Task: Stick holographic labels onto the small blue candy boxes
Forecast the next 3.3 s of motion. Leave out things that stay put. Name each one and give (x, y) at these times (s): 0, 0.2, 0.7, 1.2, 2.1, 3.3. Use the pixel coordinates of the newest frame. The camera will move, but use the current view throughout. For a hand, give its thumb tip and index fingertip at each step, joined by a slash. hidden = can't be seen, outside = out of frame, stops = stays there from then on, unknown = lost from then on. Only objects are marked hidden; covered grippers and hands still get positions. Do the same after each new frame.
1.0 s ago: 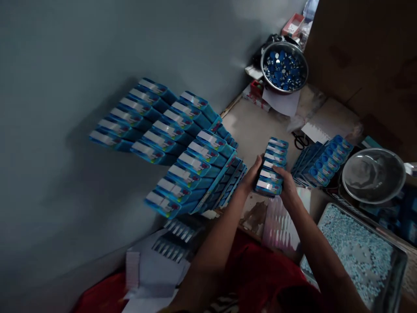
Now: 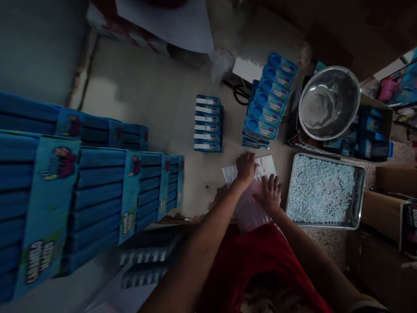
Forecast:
holographic label strip: hidden hidden hidden hidden (267, 175) (278, 62)
left hand: (258, 164)/(255, 157) (252, 164)/(251, 164) (248, 162)/(249, 163) (250, 161)/(251, 162) (249, 159)/(258, 167) (269, 51)/(267, 59)
right hand: (257, 193)/(266, 176) (262, 188)/(264, 177) (260, 170)/(253, 162) (257, 169)/(254, 158) (276, 188)/(277, 179) (288, 64)/(294, 70)

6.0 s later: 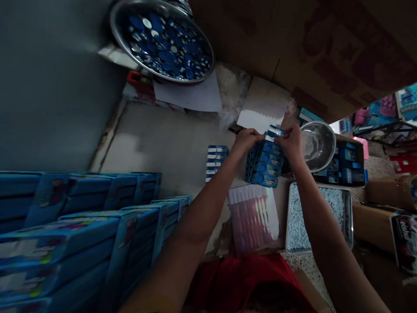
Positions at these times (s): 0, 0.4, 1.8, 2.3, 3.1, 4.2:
right hand: (277, 137)/(287, 132) (281, 140)/(287, 136) (268, 208)/(262, 198) (268, 199)/(264, 190) (272, 202)/(270, 199) (289, 210)/(290, 213)

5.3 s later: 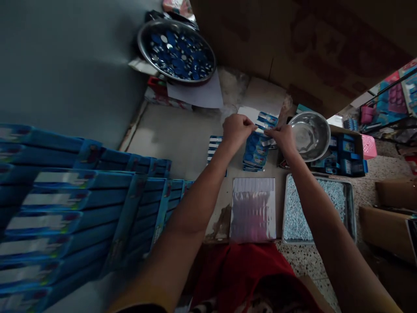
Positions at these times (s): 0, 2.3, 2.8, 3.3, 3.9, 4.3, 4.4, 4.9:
left hand: (255, 127)/(253, 127) (249, 134)/(245, 137) (253, 136)/(246, 142) (237, 196)/(230, 191) (237, 197)/(234, 196) (233, 203)/(225, 194) (234, 204)/(231, 198) (242, 205)/(240, 195)
right hand: (265, 130)/(270, 136) (263, 139)/(269, 133) (263, 140)/(275, 134) unknown

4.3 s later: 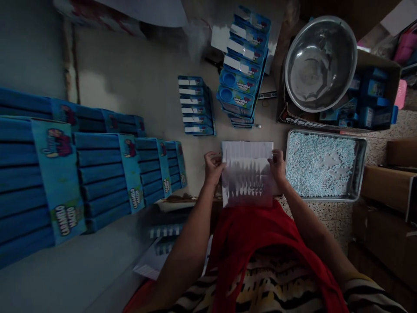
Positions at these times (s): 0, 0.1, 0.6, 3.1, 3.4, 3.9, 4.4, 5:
left hand: (228, 163)/(218, 154) (229, 165)/(225, 158) (237, 165)/(234, 155) (224, 157)/(225, 161) (221, 159)/(223, 160) (224, 161)/(225, 162) (226, 161)/(226, 163) (220, 154)/(223, 155)
right hand: (269, 162)/(271, 153) (267, 163)/(265, 158) (270, 164)/(271, 154) (230, 167)/(222, 159) (229, 171)/(228, 170) (228, 170)/(228, 169) (231, 167)/(225, 161) (235, 169)/(235, 169)

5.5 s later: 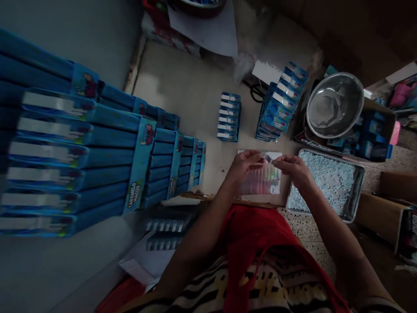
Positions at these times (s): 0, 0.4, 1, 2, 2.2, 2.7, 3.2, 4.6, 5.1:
pack of small blue candy boxes: (286, 96) (286, 96) (286, 96) (286, 96) (286, 96) (286, 96) (284, 97) (222, 106) (222, 106)
holographic label strip: (268, 159) (275, 133) (273, 109) (277, 110) (277, 110) (277, 110) hidden hidden hidden
holographic label strip: hidden hidden hidden (274, 124) (268, 130) (269, 121) hidden hidden hidden
left hand: (260, 153)/(260, 156) (269, 124)/(263, 129) (267, 101)/(264, 105) (270, 117)/(264, 124) (263, 119)/(258, 125) (266, 112)/(259, 118) (275, 93)/(275, 87) (244, 160)/(242, 157) (247, 158)/(244, 159)
right hand: (273, 163)/(274, 165) (286, 133)/(286, 139) (284, 113)/(286, 117) (284, 111)/(296, 118) (279, 124)/(294, 126) (281, 124)/(284, 116) unknown

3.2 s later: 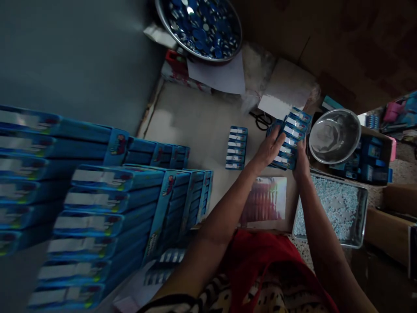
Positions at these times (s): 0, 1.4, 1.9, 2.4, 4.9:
pack of small blue candy boxes: (291, 138) (233, 142) stops
holographic label sheet: (265, 199) (263, 199) (268, 200) (269, 201) (271, 193)
left hand: (283, 135)/(281, 126) (249, 184)/(247, 182) (252, 183)/(250, 184) unknown

